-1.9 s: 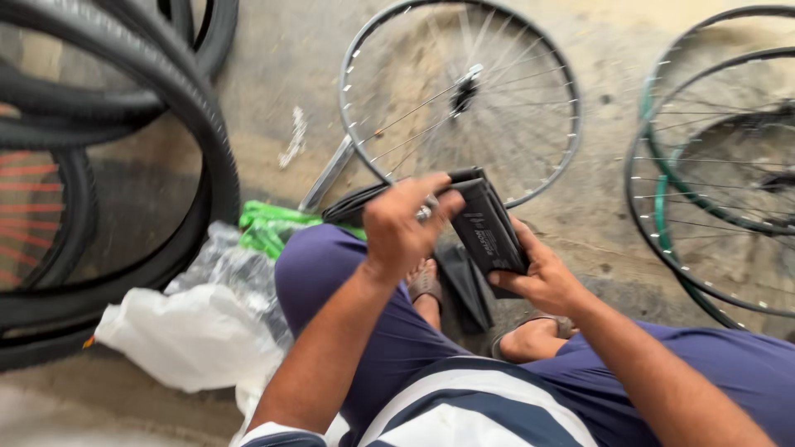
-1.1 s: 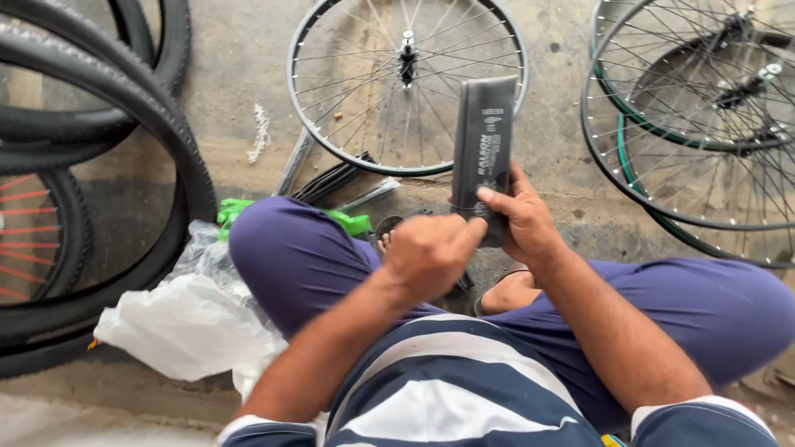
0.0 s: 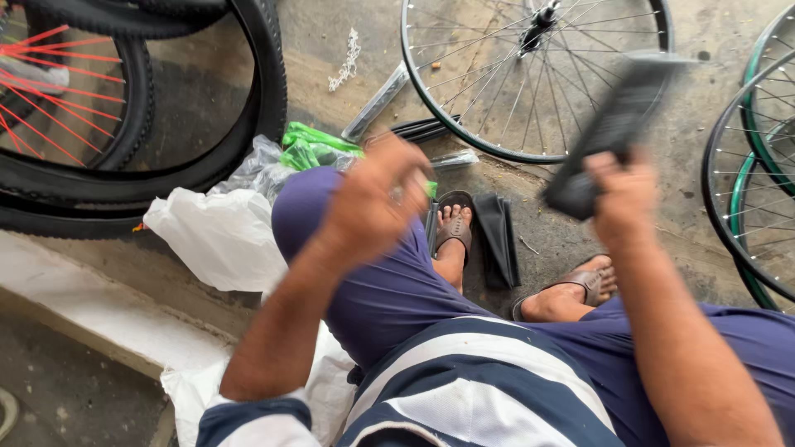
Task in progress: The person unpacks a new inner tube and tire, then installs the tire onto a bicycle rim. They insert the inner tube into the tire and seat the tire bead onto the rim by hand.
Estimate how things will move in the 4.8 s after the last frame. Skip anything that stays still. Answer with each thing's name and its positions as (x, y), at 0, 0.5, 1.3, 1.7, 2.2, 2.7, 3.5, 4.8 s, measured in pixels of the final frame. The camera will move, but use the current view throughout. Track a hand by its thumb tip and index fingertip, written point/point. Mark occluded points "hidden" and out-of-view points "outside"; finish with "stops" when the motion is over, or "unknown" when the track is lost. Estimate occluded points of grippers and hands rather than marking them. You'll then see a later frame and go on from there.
folded black inner tube with white print: (615, 130) (419, 179) (414, 197) stops
folded black inner tube: (497, 240) (497, 240) (482, 151) (530, 185) (668, 172) (651, 171) (419, 154) (399, 144)
folded black inner tube: hidden hidden (501, 267) (501, 267) (501, 267) (501, 267) (501, 267) (581, 195)
left hand: (420, 186)/(419, 176) (389, 31)/(408, 30) (440, 64)/(441, 47) (502, 143)/(489, 136) (579, 247)/(580, 248) (589, 281)/(590, 272) (352, 138)/(356, 136) (497, 173)/(507, 156)
right hand: (593, 161)/(607, 138) (409, 145)/(395, 102) (473, 146)/(482, 106) (521, 205)/(535, 128) (661, 184)/(684, 135) (671, 186)/(701, 137) (454, 179)/(458, 149) (654, 252)/(599, 199)

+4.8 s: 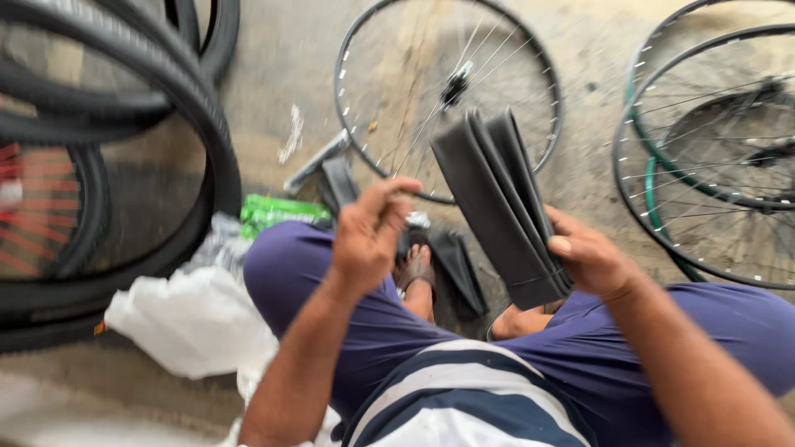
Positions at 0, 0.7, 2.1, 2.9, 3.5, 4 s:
folded black inner tube: (503, 209) (550, 165) hidden hidden hidden hidden
white plastic bag with yellow label: (186, 323) (186, 323) (186, 323) (189, 329) (181, 339) (177, 344)
left hand: (408, 202)/(414, 187) (523, 260)/(517, 259) (260, 325)/(260, 321) (280, 305)/(282, 304) (168, 341)/(181, 344) (147, 357)/(160, 361)
right hand: (546, 240)/(502, 208) (577, 199)/(521, 206) (517, 265)/(519, 262) (512, 226)/(513, 210) (503, 256)/(503, 240) (502, 243)/(502, 226)

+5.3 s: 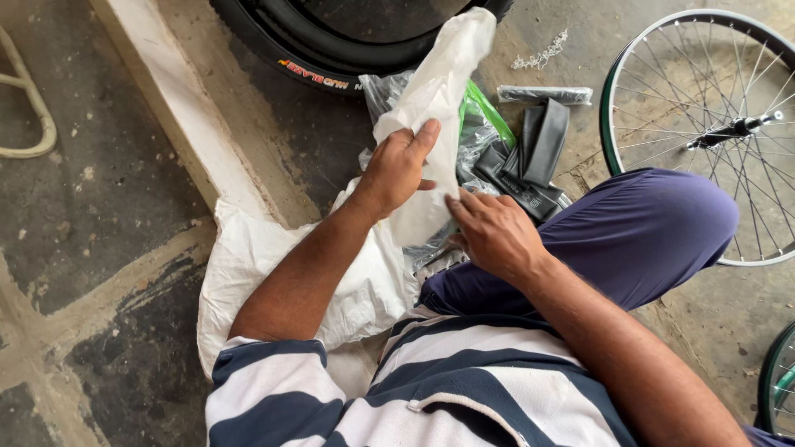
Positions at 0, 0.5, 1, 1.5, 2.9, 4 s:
folded black inner tube: hidden hidden hidden hidden (587, 274) (580, 259)
white plastic bag with yellow label: (429, 124) (447, 160) (296, 131) (314, 155) (389, 100) (389, 100)
black knobby bicycle tire: (354, 43) (354, 43) (354, 43) (354, 43) outside outside
left hand: (431, 124)/(430, 153) (457, 237)/(426, 166) (239, 148)/(231, 141) (283, 146)/(213, 171) (473, 34)/(449, 20) outside
right hand: (444, 240)/(443, 190) (462, 228)/(456, 209) (553, 245)/(563, 213) (715, 290)/(728, 280) (588, 278)/(603, 288) (698, 316)/(720, 311)

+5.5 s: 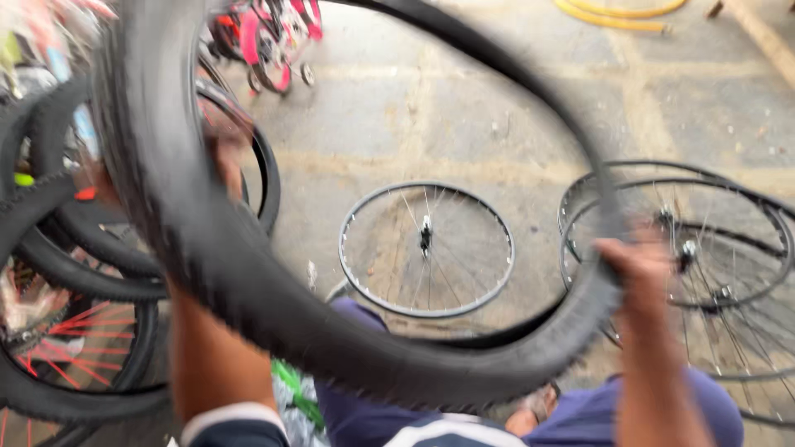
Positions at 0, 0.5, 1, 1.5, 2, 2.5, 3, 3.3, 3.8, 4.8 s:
black knobby bicycle tire: (360, 186) (552, 125) (550, 107) (507, 96) (554, 58) (588, 171) (625, 110) (653, 116) (611, 179) (576, 235)
spoked bicycle wheel with green rim tape: (426, 246) (426, 246) (426, 246) (426, 246) (426, 246) (426, 246) (426, 246) (426, 246) (423, 244) (436, 221)
left hand: (93, 172)/(153, 112) (389, 215)/(383, 215) (347, 185)/(326, 184) outside (314, 72)/(251, 13) (302, 58)/(331, 58) (368, 121)/(323, 60) (393, 111)/(357, 57) (375, 271)/(335, 290) (422, 254)/(412, 229)

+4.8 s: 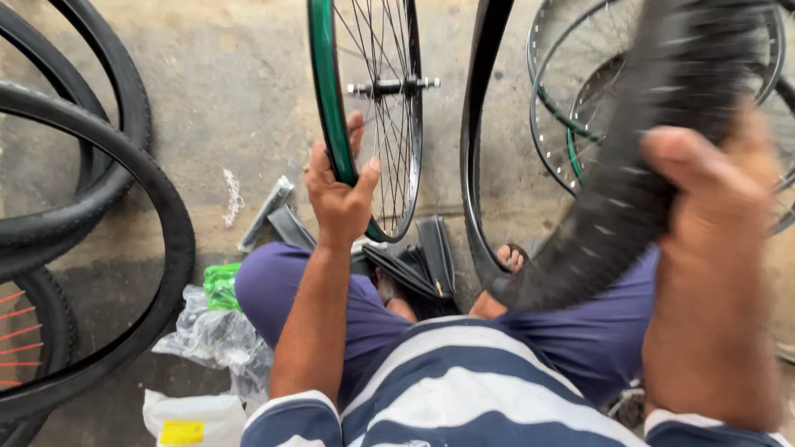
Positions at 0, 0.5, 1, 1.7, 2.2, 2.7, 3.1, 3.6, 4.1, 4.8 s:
black knobby bicycle tire: (609, 124) (606, 139) (627, 143) (640, 216) (615, 212) (628, 101) (575, 121) (565, 146) (548, 159) (565, 79)
spoked bicycle wheel with green rim tape: (379, 89) (418, 78) (479, 105) (545, 149) (558, 149) (567, 102) (534, 117) (526, 133) (511, 145) (539, 77)
left hand: (374, 159)/(353, 126) (411, 158)/(388, 118) (493, 167)/(479, 128) (623, 184)/(611, 186) (631, 153)/(647, 143) (546, 276)/(514, 142) (468, 303)/(460, 176) (470, 323)/(457, 200) (447, 337)/(440, 228) (373, 244)/(332, 142)
right hand: (649, 141)/(663, 90) (683, 119)/(680, 96) (700, 132)/(688, 94) (678, 249)/(669, 194) (729, 242)/(685, 204) (611, 195)/(576, 155) (585, 106)/(577, 109) (630, 73)/(617, 66) (603, 81)/(584, 54) (551, 70)/(560, 40)

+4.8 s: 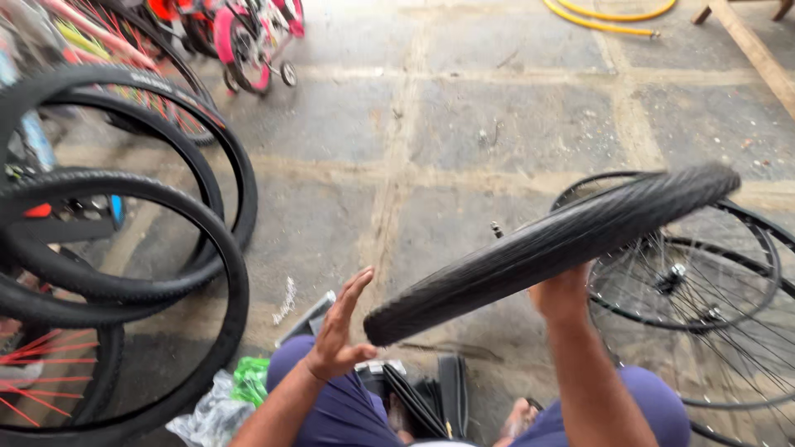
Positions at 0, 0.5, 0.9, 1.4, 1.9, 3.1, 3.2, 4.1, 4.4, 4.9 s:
black knobby bicycle tire: (553, 255) (494, 263) (483, 248) (479, 240) (469, 243) (523, 217) (536, 219) (495, 226) (499, 226) (519, 218)
spoked bicycle wheel with green rim tape: (540, 252) (491, 266) (469, 261) (458, 258) (445, 263) (501, 242) (516, 242) (491, 239) (490, 240) (516, 234)
left hand: (387, 348)/(375, 268) (448, 249)/(464, 221) (428, 242)/(429, 214) (420, 246)/(419, 216) (412, 263)/(405, 230) (385, 268)/(356, 228) (412, 281)/(378, 215) (462, 197)/(476, 166) (450, 207)/(471, 172) (437, 261)/(423, 182)
right hand: (542, 247)/(548, 229) (400, 254)/(410, 229) (507, 230)/(538, 203) (474, 208)/(472, 198) (475, 223)/(466, 213) (583, 203)/(574, 197) (571, 211)/(537, 200) (436, 229)/(434, 223) (426, 235)/(424, 241) (471, 212)/(472, 218)

